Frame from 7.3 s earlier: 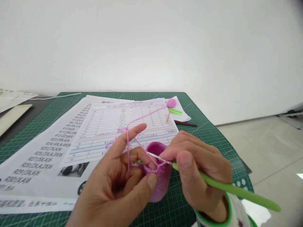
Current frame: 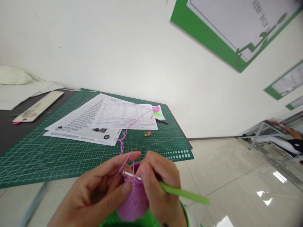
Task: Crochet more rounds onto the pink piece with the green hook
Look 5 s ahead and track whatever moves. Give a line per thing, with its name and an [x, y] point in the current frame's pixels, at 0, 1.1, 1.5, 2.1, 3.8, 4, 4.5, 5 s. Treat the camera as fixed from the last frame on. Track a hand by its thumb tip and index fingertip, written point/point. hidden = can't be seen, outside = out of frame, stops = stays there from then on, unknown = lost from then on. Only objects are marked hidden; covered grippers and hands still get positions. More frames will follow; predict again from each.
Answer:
green crochet hook: [169, 189] [142, 116] [141, 123] [136, 125] [144, 119] [143, 120] [135, 129] [133, 122]
pink crocheted piece: hidden [125, 125] [123, 129] [123, 125] [126, 133] [126, 134] [124, 133] [122, 132]
right hand: [143, 162]/[145, 185] [128, 109]/[128, 119] [127, 114]/[129, 122] [129, 116]/[128, 121] [131, 118]/[129, 127] [131, 118]/[130, 129] [126, 117]/[127, 127] [124, 117]/[125, 122]

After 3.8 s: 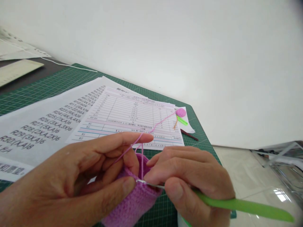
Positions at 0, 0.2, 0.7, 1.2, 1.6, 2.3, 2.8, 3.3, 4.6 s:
green crochet hook: [213, 202] [212, 210] [164, 199] [171, 208] [157, 205] [186, 215] [200, 214] [180, 199] hidden
pink crocheted piece: [133, 197] [133, 196] [128, 185] [124, 176] [134, 154] [132, 176] [137, 185] [135, 178] [134, 191]
left hand: [129, 179]/[135, 130] [136, 184]/[139, 138] unknown
right hand: [163, 185]/[145, 194] [163, 189]/[149, 200] [140, 150]/[138, 171] unknown

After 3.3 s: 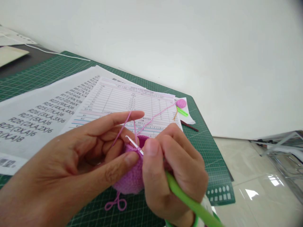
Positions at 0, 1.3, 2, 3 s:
green crochet hook: [178, 190] hidden [180, 196] [185, 195]
pink crocheted piece: [131, 169] [129, 182] [136, 171] [133, 183]
left hand: [125, 135]/[134, 111] [130, 147]/[141, 120] [130, 167]/[132, 110] [137, 168]/[130, 108]

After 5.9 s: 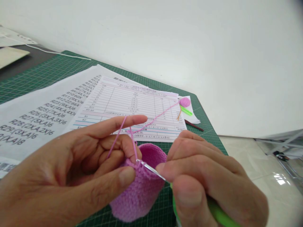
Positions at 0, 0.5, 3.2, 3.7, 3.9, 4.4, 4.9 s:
pink crocheted piece: [140, 184] [132, 183] [140, 191] [145, 192] [144, 192] [139, 194] [143, 190]
left hand: [138, 166]/[136, 117] [145, 160]/[133, 106] [130, 184]/[118, 107] [127, 150]/[135, 108] [146, 185]/[136, 105] [146, 178]/[135, 106] [152, 181]/[143, 112]

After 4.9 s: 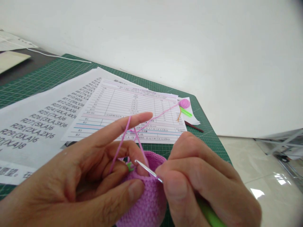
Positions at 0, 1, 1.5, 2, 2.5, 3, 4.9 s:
green crochet hook: hidden [201, 204] [168, 206] hidden hidden [194, 200] hidden
pink crocheted piece: [147, 192] [139, 182] [141, 145] [141, 168] [141, 195] [141, 197] [153, 199]
left hand: [155, 183]/[144, 115] [145, 177]/[147, 120] [132, 176]/[121, 95] unknown

